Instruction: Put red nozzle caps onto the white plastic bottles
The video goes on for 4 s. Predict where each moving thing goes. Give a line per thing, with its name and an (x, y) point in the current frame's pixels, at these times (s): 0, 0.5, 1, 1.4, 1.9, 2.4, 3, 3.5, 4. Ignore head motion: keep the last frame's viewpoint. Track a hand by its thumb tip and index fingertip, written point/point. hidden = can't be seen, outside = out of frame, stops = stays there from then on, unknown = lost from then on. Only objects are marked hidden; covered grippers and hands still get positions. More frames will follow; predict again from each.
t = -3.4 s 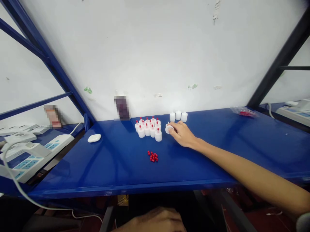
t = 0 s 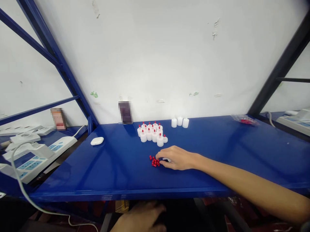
white plastic nozzle lid: (165, 159) (167, 157) (169, 146) (170, 147) (167, 146) (167, 144) (165, 148) (166, 149) (173, 133)
left hand: (162, 227)/(167, 213) (160, 145)/(157, 150) (160, 149)/(163, 142) (159, 146)/(162, 142) (159, 146)/(160, 143) (159, 146)/(159, 144) (159, 145)/(162, 142) (160, 146)/(166, 142) (155, 142)/(151, 150)
right hand: (162, 163)/(158, 162) (163, 161)/(162, 160) (161, 144)/(163, 145) (164, 145)/(163, 142) (168, 150)/(167, 144) (165, 144)/(165, 146) (164, 148)/(160, 150) (165, 146)/(162, 151) (171, 131)/(174, 134)

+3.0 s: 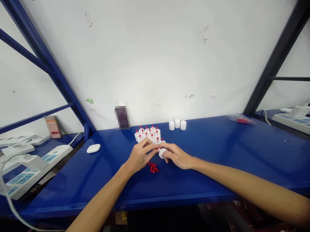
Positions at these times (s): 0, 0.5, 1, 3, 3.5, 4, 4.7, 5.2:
white plastic nozzle lid: (163, 153) (164, 154) (171, 137) (163, 141) stops
white plastic nozzle lid: (184, 122) (184, 122) (184, 122) (184, 122) (183, 124) (169, 154) (164, 160) (168, 152)
small red nozzle cap: (159, 149) hidden hidden (162, 137) stops
left hand: (157, 150)/(160, 147) (158, 151)/(163, 147) (153, 147)/(149, 156) unknown
right hand: (162, 153)/(158, 155) (163, 152)/(160, 157) (169, 135)/(172, 138) (170, 135)/(164, 131) (181, 128)/(180, 121) (166, 157)/(167, 158) (159, 164)/(158, 165) (161, 146)/(162, 148)

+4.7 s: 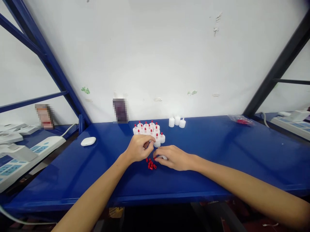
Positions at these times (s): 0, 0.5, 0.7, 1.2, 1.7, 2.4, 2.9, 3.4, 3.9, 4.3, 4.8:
white plastic nozzle lid: (163, 157) (169, 149) (169, 146) (172, 142) (168, 140) (164, 143) (167, 144) (169, 133) (172, 129) stops
left hand: (152, 142)/(155, 143) (159, 146)/(164, 140) (158, 142)/(162, 138) (157, 141)/(158, 137) (158, 144)/(158, 141) (157, 142)/(158, 140) (158, 144)/(162, 139) (155, 142)/(154, 145) (152, 141)/(153, 143) (147, 138)/(149, 141) (147, 138)/(148, 142)
right hand: (157, 160)/(156, 161) (161, 142)/(162, 145) (163, 142)/(161, 140) (170, 147)/(170, 142) (163, 143)/(163, 142) (163, 143)/(160, 139) (164, 142)/(160, 137) (168, 131)/(171, 128) (170, 128)/(176, 126) (168, 131)/(174, 129) (171, 128)/(176, 127)

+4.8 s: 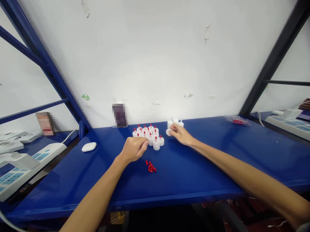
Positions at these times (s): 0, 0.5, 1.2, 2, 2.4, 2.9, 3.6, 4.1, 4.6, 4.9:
white plastic nozzle lid: (170, 132) (168, 129) (163, 138) stops
white plastic nozzle lid: (181, 124) (181, 124) (181, 124) (181, 124) (180, 124) (160, 141) (158, 146) (160, 148) (148, 144) (152, 145)
small red nozzle cap: hidden hidden hidden (148, 161) (151, 155) (155, 141) hidden hidden hidden hidden
left hand: (147, 141)/(148, 145) (147, 140)/(145, 147) (149, 148)/(142, 152) (149, 164)/(149, 163) (153, 158)/(151, 157) (157, 143)/(155, 143) (157, 143)/(158, 145) (160, 151)/(161, 149) (149, 142)/(148, 147) (151, 146)/(152, 149)
right hand: (170, 130)/(175, 130) (168, 131)/(166, 128) (165, 142)/(159, 138) (184, 124)/(183, 121) (181, 127)/(177, 121) (167, 151)/(160, 150) (167, 151)/(155, 153) (162, 150)/(156, 144) (182, 127)/(180, 123) (180, 129)/(176, 122)

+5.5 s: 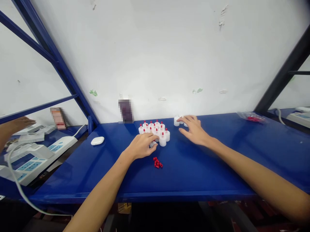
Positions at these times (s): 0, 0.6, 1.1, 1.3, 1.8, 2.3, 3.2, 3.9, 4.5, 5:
white plastic nozzle lid: (186, 123) (177, 135) (172, 148) (172, 145) (172, 148) (171, 143) (169, 145) (170, 144) (165, 147) (148, 136)
small red nozzle cap: hidden hidden hidden hidden (159, 138) (163, 137) (165, 138) (168, 137) (162, 139) (156, 135)
left hand: (156, 144)/(159, 140) (156, 159)/(157, 159) (156, 156)/(157, 158) (156, 154)/(158, 155) (159, 138)/(159, 139) (163, 138)/(163, 138) (161, 144)/(161, 143) (167, 148)/(166, 135) (167, 147)/(162, 144) (149, 136)/(147, 137)
right hand: (181, 127)/(177, 122) (174, 137)/(174, 139) (167, 152)/(169, 155) (169, 150)/(168, 151) (170, 150)/(169, 153) (171, 150)/(168, 146) (169, 146)/(161, 135) (170, 145)/(164, 132) (168, 147)/(164, 144) (184, 131)/(179, 130)

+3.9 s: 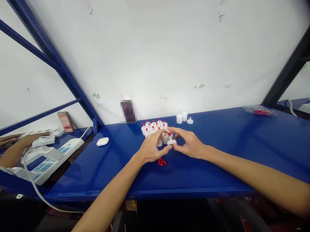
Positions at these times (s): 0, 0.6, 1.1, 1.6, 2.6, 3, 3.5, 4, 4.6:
white plastic nozzle lid: (171, 142) (167, 145) (150, 135) (152, 135) (152, 137) (158, 141) stops
small red nozzle cap: (170, 135) (164, 138) (158, 134) (151, 131) (156, 135) (158, 137) (158, 137) (158, 137) hidden
left hand: (170, 146)/(168, 133) (170, 145)/(164, 142) (151, 134)/(149, 136) (154, 135)/(150, 139) (155, 136)/(153, 137) (154, 134)/(151, 136) (150, 129)/(145, 136) (154, 133)/(150, 141) (159, 138)/(162, 137)
right hand: (173, 143)/(165, 130) (170, 145)/(166, 142) (186, 129)/(181, 128) (191, 122)/(188, 115) (189, 126)/(186, 119) (189, 125)/(187, 119) (165, 152)/(160, 153) (168, 152)/(163, 153) (166, 149)/(164, 152)

